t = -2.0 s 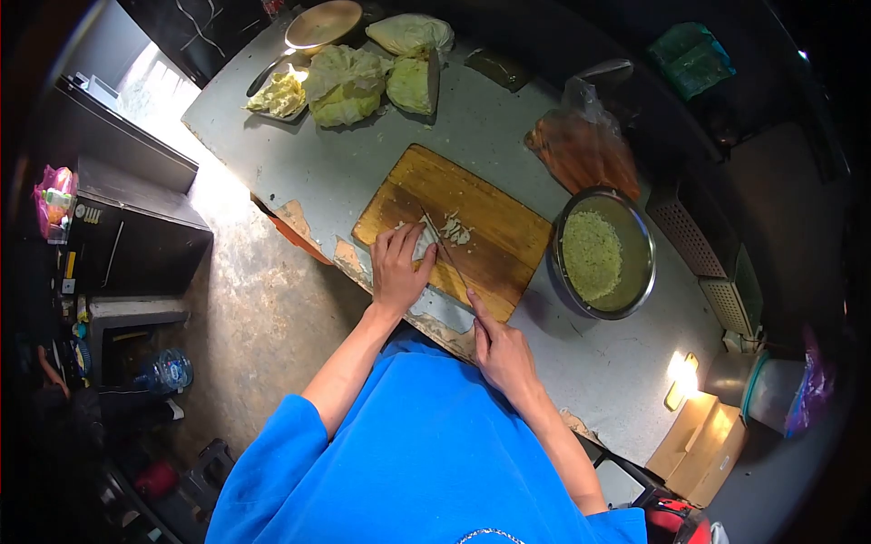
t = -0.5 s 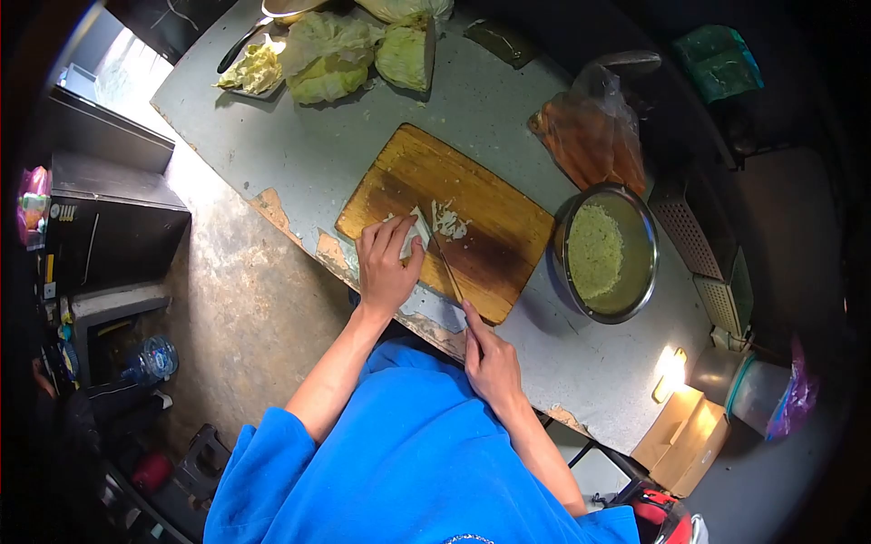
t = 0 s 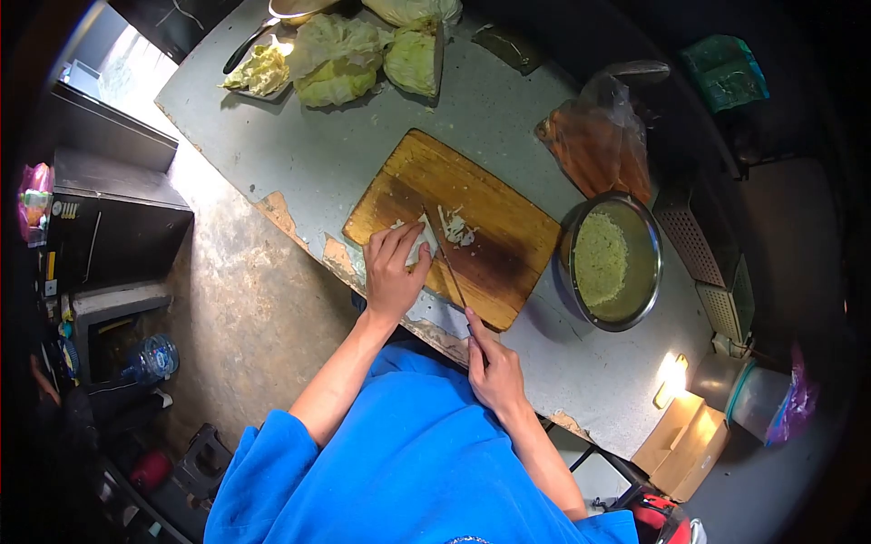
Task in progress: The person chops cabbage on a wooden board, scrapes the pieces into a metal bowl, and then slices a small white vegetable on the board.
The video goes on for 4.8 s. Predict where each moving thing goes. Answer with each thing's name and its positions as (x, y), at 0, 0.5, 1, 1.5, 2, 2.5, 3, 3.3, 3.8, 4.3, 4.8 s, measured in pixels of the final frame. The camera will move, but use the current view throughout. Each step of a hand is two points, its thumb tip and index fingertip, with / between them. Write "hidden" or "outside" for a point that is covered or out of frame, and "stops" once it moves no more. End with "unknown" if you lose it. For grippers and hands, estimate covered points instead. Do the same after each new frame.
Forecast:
kitchen knife: (450, 273) (455, 270) (454, 268) (450, 269) (443, 246) (448, 266) (452, 261) (448, 261) (443, 258) (448, 263) (450, 271)
right hand: (470, 344)/(470, 306) (484, 336)/(477, 303) (480, 335)/(476, 300) (472, 337)/(470, 299) (459, 316)/(461, 277) (469, 336)/(469, 297) (473, 334)/(472, 294) (470, 332)/(469, 294) (465, 336)/(464, 295) (467, 341)/(469, 299) (471, 347)/(470, 308)

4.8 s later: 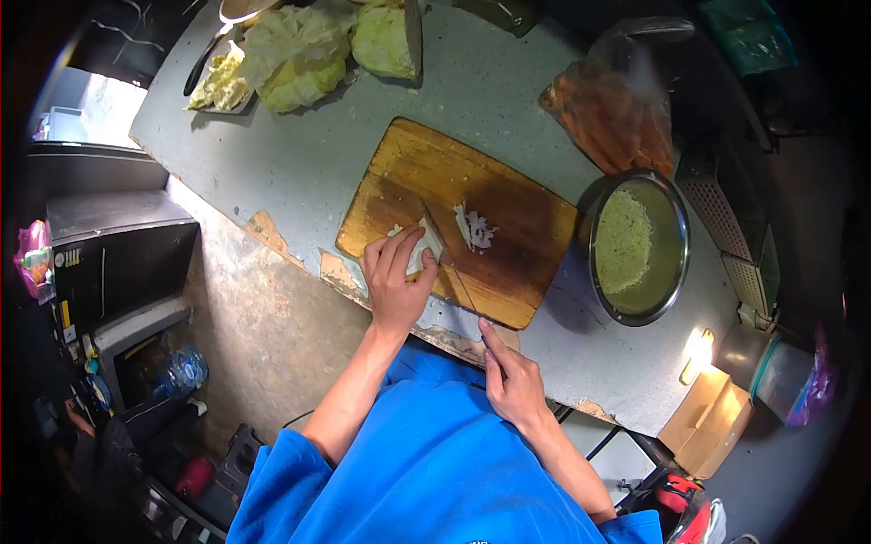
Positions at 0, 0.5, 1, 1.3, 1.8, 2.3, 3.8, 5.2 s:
kitchen knife: (457, 276) (447, 274) (448, 236) (445, 275) (448, 273) (427, 227) (452, 213) (437, 258)
right hand: (486, 356)/(482, 317) (476, 360)/(472, 318) (468, 317)/(466, 275) (472, 352)/(468, 314) (474, 349)/(470, 310) (457, 307)/(451, 264) (477, 296)/(474, 252) (465, 338)/(458, 299)

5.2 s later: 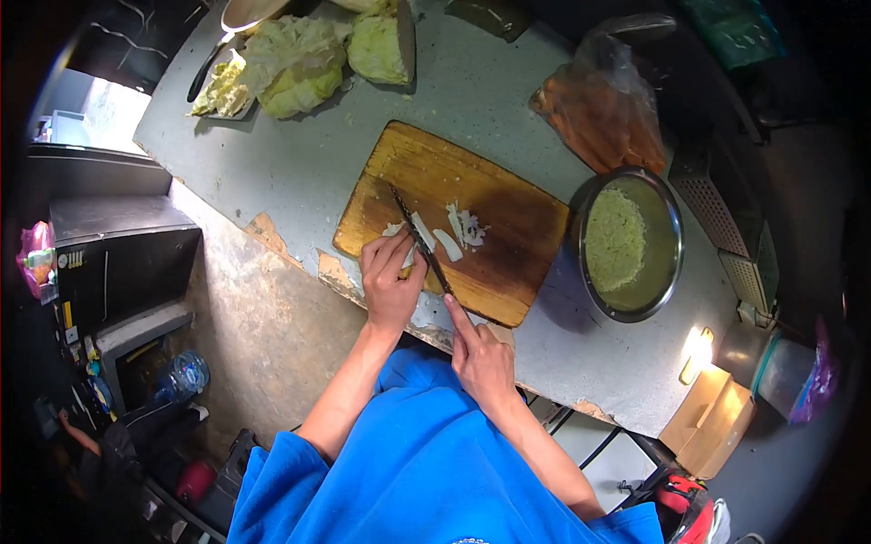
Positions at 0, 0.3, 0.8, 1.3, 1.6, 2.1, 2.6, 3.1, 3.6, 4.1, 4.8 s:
kitchen knife: (430, 257) (443, 273) (427, 233) (433, 289) (431, 291) (439, 215) (451, 281) (446, 271) (446, 271) (463, 270) (437, 252)
small white vegetable piece: (411, 249) (416, 249) (415, 259) (407, 253) (411, 250) (414, 252) (416, 234) (414, 235) (414, 233) (415, 230) (411, 226)
right hand: (459, 335)/(451, 297) (469, 346)/(467, 310) (448, 302)/(441, 260) (445, 365)/(448, 329) (439, 363)/(443, 328) (442, 297)/(450, 255) (471, 352)/(468, 314) (472, 339)/(468, 302) (471, 335)/(466, 298) (490, 343)/(485, 305) (463, 321)/(456, 281)

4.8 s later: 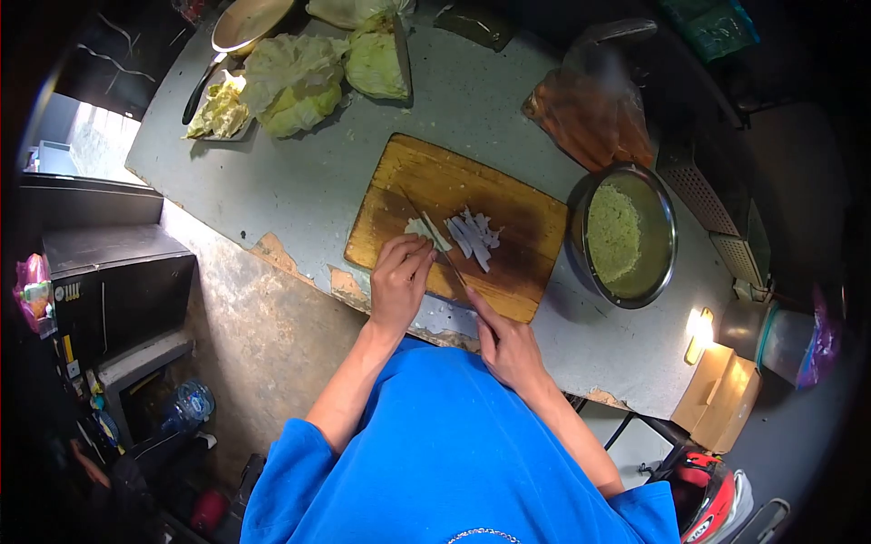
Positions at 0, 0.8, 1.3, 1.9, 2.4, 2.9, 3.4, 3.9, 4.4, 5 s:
kitchen knife: (449, 258) (469, 284) (469, 282) (438, 239) (467, 286) (433, 237) (467, 287) (463, 276) (435, 246) (450, 274)
small white vegetable piece: (422, 235) (426, 233) (431, 246) (432, 254) (433, 241) (433, 258) (427, 243) (429, 243) (428, 252) (422, 241)
left hand: (430, 254)/(430, 244) (430, 252)/(429, 242) (436, 264)/(435, 254) (437, 277)/(439, 267) (432, 258)/(435, 251) (434, 281)/(438, 270) (431, 264)/(435, 254) (429, 264)/(435, 254) (422, 282)/(436, 272) (413, 264)/(419, 263)
right hand: (479, 322)/(470, 285) (505, 346)/(496, 312) (501, 340)/(491, 303) (478, 306)/(467, 267) (505, 349)/(496, 316) (475, 303)/(462, 264) (503, 348)/(493, 313) (498, 333)/(486, 298) (480, 315)/(466, 278) (486, 335)/(474, 301)

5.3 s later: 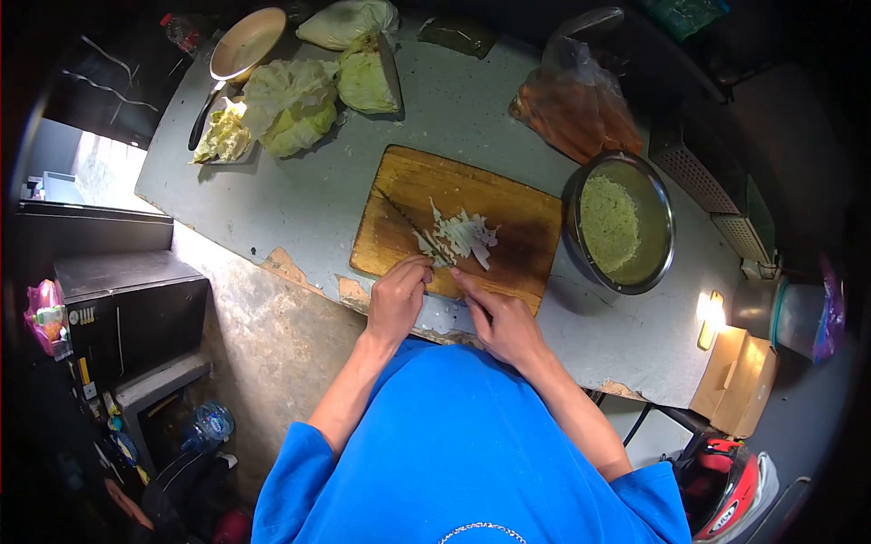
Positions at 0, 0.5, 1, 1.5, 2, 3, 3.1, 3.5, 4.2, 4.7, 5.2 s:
kitchen knife: (426, 241) (443, 264) (457, 275) (434, 256) (450, 275) (452, 273) (453, 278) (447, 257) (446, 259) (431, 266) (504, 242)
small white vegetable piece: (427, 253) (425, 253) (426, 251) (423, 261) (424, 254) (425, 254) (425, 255) (426, 265) (425, 261) (422, 259) (457, 235)
left hand: (418, 276)/(423, 275) (424, 274)/(427, 269) (422, 262)/(420, 255) (419, 275)/(421, 265) (422, 263)/(416, 262) (421, 261)/(410, 264) (421, 261)/(410, 264) (421, 272)/(414, 270) (418, 270)/(408, 265) (420, 272)/(413, 264) (441, 279)/(431, 253)
right hand: (471, 306)/(455, 270) (492, 327)/(478, 293) (498, 335)/(483, 302) (482, 317)/(464, 283) (495, 333)/(480, 300) (499, 330)/(483, 298) (498, 332)/(481, 300) (483, 318)/(469, 284) (485, 317)/(472, 280) (480, 321)/(462, 289) (526, 308)/(520, 273)

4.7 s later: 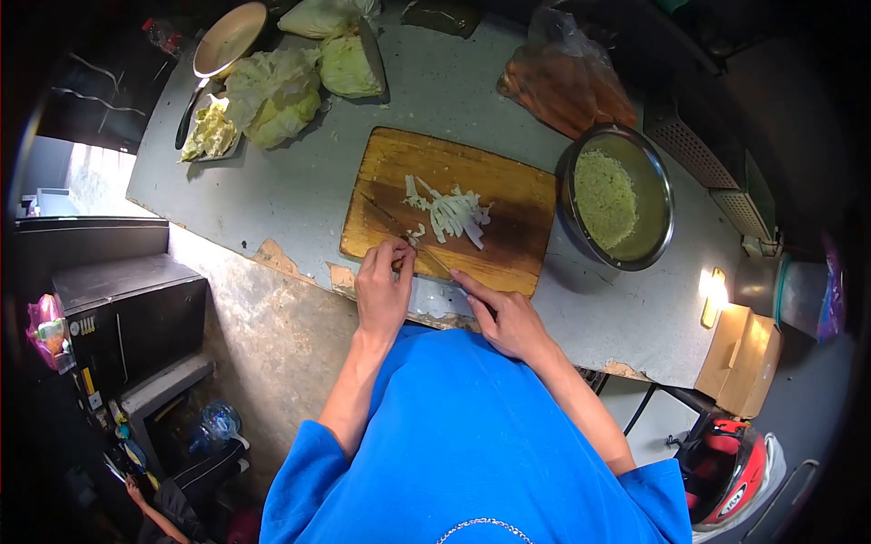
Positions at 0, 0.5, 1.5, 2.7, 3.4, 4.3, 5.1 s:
kitchen knife: (422, 248) (496, 220) (527, 223) (533, 243) (515, 246) (510, 248) (506, 249)
small white vegetable piece: (412, 241) (448, 215) (473, 213) (483, 221) (485, 220) (487, 226) (479, 233)
left hand: (411, 254)/(403, 246) (433, 261)/(421, 234) (486, 243)/(480, 183) (493, 232)/(494, 211) (492, 230)/(495, 217) (490, 229)/(495, 223) (484, 233)/(489, 225)
right hand: (475, 303)/(455, 270) (522, 287)/(514, 251) (542, 299)/(545, 263) (535, 308)/(528, 310) (527, 308)/(519, 313) (517, 314)/(508, 319) (522, 312)/(515, 322)

